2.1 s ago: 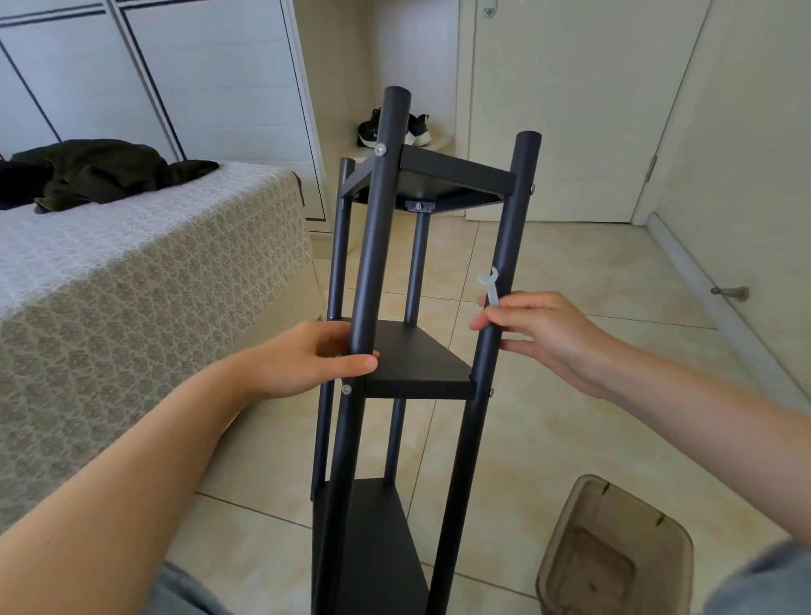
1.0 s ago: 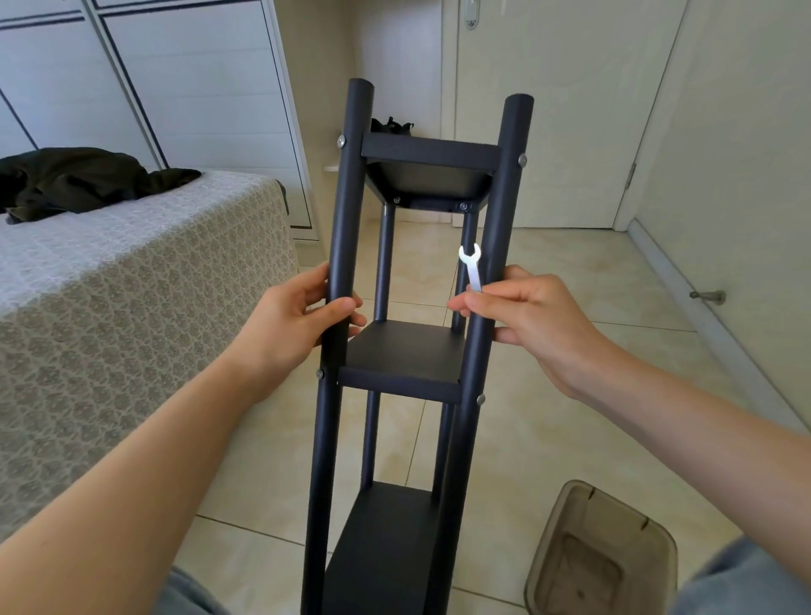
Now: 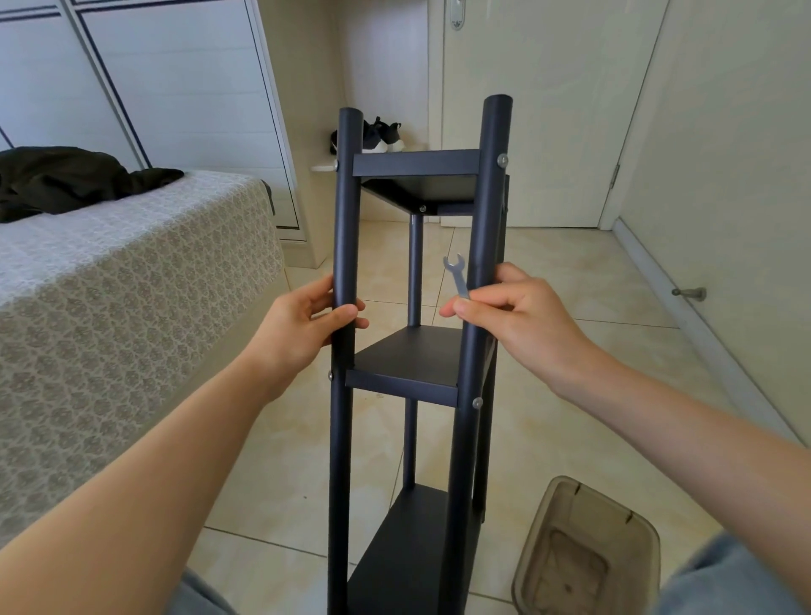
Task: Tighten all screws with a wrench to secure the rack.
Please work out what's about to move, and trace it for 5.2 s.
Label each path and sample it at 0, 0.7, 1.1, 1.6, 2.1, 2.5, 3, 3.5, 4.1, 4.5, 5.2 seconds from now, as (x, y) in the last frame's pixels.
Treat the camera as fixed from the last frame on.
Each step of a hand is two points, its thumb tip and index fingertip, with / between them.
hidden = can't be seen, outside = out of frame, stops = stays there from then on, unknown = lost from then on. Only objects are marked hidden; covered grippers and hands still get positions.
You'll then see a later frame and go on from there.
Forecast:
black three-tier rack: (416, 361) (402, 370) (413, 364) (406, 362) (398, 365) (391, 357) (385, 356) (383, 357) (382, 356) (373, 356) hidden
small silver wrench: (459, 278) (421, 297) (425, 288) (405, 275) (414, 321) (403, 410) (363, 417) (353, 408) (339, 403) stops
left hand: (350, 309)/(351, 284) (319, 312)/(299, 251) (427, 424)/(424, 357) (423, 426)/(414, 360) (406, 418)/(402, 375) (376, 414)/(385, 348) (364, 417)/(378, 348) (353, 420)/(370, 353) (343, 425)/(365, 354) (326, 424)/(345, 361) unknown
right hand: (451, 300)/(436, 303) (415, 317)/(399, 323) (415, 307)/(401, 315) (393, 300)/(378, 307) (413, 338)/(397, 349) (403, 425)/(397, 438) (360, 429)/(352, 441) (348, 409)/(340, 433) (331, 407)/(323, 402) (325, 402)/(318, 405) (327, 411)/(324, 415)

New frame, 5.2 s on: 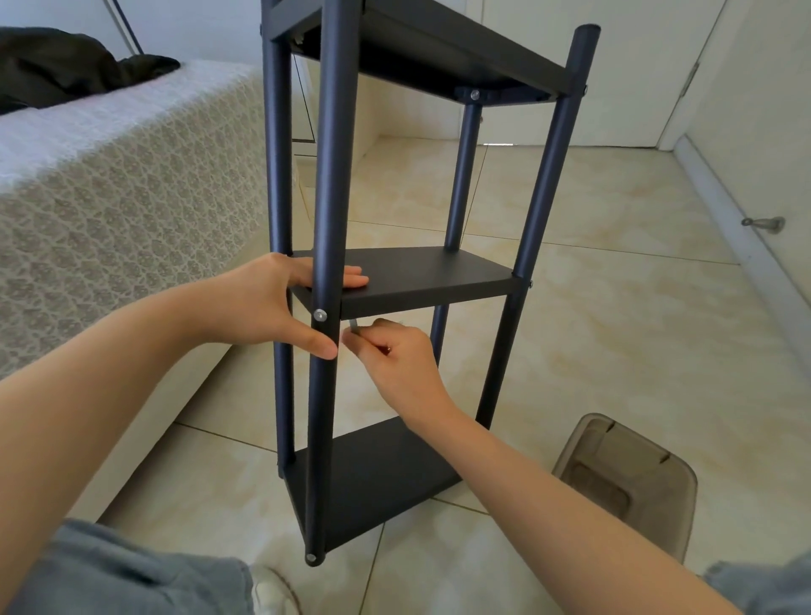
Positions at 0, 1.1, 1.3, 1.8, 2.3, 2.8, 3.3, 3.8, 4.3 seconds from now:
black three-tier rack: hidden (395, 278) (396, 276) (416, 277) (427, 277) (437, 284) (440, 285) (431, 291) (413, 260)
small silver wrench: (354, 326) (347, 322) (345, 322) (467, 363) (584, 460) (585, 480) (577, 479) stops
right hand: (346, 333)/(343, 338) (334, 318)/(333, 338) (341, 324)/(337, 348) (469, 380)/(459, 393) (593, 480)/(599, 500) (594, 483)/(602, 513) (596, 388)/(590, 410) (564, 222)/(592, 201) (537, 192)/(559, 162)

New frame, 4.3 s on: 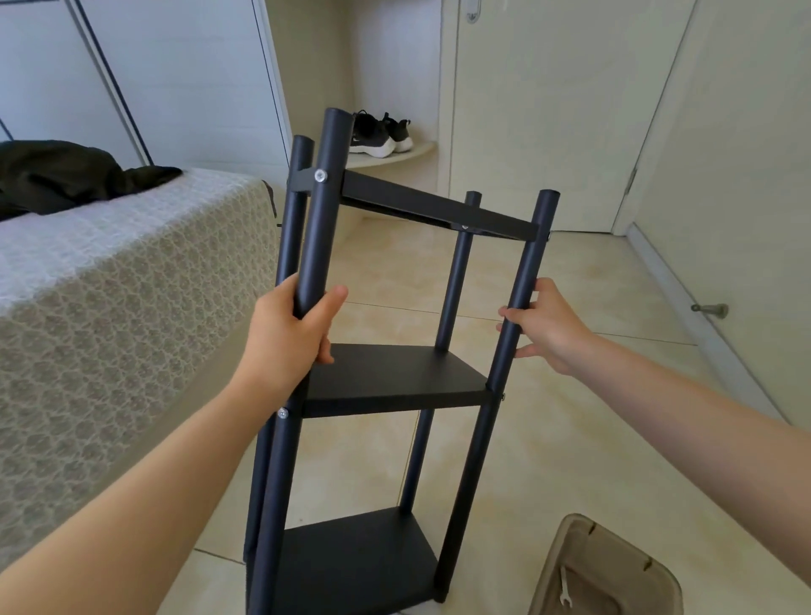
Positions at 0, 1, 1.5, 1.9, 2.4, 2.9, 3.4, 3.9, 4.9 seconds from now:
black three-tier rack: (390, 378) (343, 123) outside outside outside outside outside outside outside
left hand: (341, 287)/(321, 309) (244, 76)/(237, 100) outside outside outside outside outside outside outside/(739, 39)
right hand: (501, 310)/(519, 283) (454, 74)/(462, 63) outside outside outside outside outside outside outside

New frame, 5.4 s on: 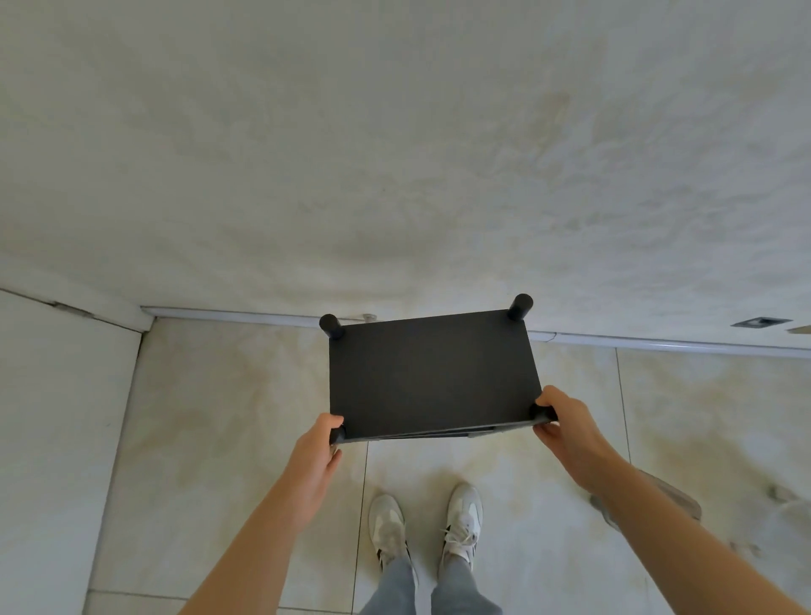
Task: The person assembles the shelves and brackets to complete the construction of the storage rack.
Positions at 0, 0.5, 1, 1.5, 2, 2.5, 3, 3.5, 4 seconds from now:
black three-tier rack: (433, 375) (432, 365) (428, 372) (428, 372) (429, 359) (432, 312) (423, 303) (433, 305) (433, 307)
left hand: (339, 425)/(344, 425) (344, 410)/(349, 414) (345, 416)/(351, 413) (347, 365)/(342, 351) (352, 337)/(348, 331) (359, 287)/(353, 282) (349, 281)/(342, 277) (357, 283)/(354, 284) (352, 289)/(350, 289)
right hand: (535, 405)/(540, 411) (527, 404)/(532, 408) (521, 409)/(518, 409) (505, 358)/(509, 344) (504, 338)/(510, 328) (506, 297)/(512, 289) (495, 284)/(500, 275) (501, 288)/(501, 283) (514, 296)/(517, 288)

